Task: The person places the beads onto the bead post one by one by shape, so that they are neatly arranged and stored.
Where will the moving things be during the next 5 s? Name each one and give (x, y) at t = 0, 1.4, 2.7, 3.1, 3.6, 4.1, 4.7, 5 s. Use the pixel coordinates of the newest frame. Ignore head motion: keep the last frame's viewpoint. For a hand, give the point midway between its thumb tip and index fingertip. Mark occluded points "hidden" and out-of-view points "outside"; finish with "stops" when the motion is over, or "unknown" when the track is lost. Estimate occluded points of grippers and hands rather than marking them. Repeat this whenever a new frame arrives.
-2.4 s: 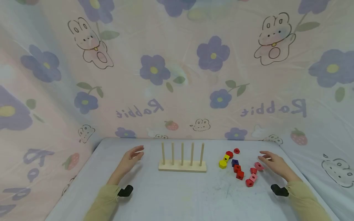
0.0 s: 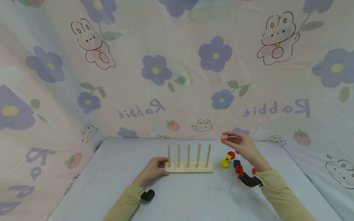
pink bead: (225, 139) (174, 142) (173, 163) stops
right hand: (226, 139) (174, 143) (175, 163) (176, 164) (182, 161) (207, 161) (253, 166) (261, 176)

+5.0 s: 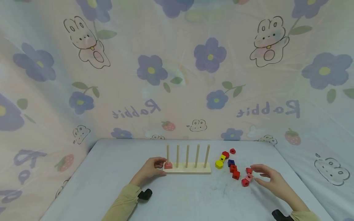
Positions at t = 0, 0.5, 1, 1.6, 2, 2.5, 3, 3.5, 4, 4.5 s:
pink bead: (249, 177) (249, 177) (249, 177) (249, 176) (241, 166) (220, 157) (197, 147) (178, 142) (169, 143) (168, 145)
right hand: (255, 174) (251, 177) (249, 178) (248, 177) (242, 167) (222, 160) (198, 149) (178, 143) (169, 143) (169, 146)

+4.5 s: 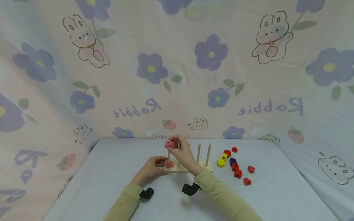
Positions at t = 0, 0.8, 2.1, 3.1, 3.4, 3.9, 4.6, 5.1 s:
pink bead: (169, 144) (169, 160) stops
red cube bead: (238, 174) (238, 174) (238, 174) (238, 174) (238, 174) (238, 174) (236, 173) (223, 159)
right hand: (170, 145) (171, 161) (186, 166) (238, 167) (241, 170) (240, 173) (237, 174) (226, 158)

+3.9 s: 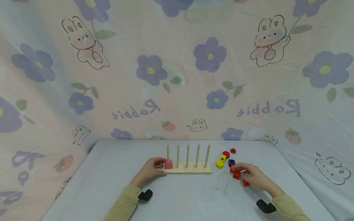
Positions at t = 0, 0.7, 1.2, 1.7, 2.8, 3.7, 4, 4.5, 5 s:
red cube bead: (236, 175) (235, 175) (222, 161) (204, 143) (177, 142) (178, 144) (178, 146) (178, 159) (178, 165)
right hand: (239, 174) (235, 175) (224, 160) (207, 143) (179, 143) (180, 145) (181, 147) (180, 160) (181, 166)

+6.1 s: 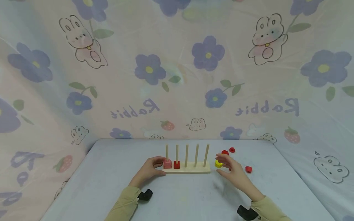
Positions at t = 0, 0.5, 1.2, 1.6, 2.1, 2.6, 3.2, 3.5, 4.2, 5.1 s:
red cube bead: (232, 167) (232, 167) (231, 167) (229, 169) (227, 155) (209, 143) (183, 141) (176, 143) (177, 142) (177, 157)
right hand: (218, 164) (235, 164) (234, 167) (231, 170) (230, 157) (211, 144) (184, 142) (177, 144) (179, 143) (179, 157)

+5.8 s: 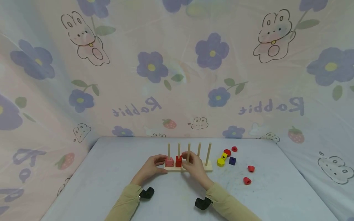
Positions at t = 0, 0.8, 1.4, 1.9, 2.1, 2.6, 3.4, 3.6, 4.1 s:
dark purple cube bead: (232, 161) (232, 161) (232, 161) (232, 161) (232, 161) (232, 161) (233, 153) (230, 147) (210, 137)
right hand: (183, 160) (209, 164) (239, 158) (237, 158) (235, 158) (232, 161) (233, 154) (231, 148) (211, 138)

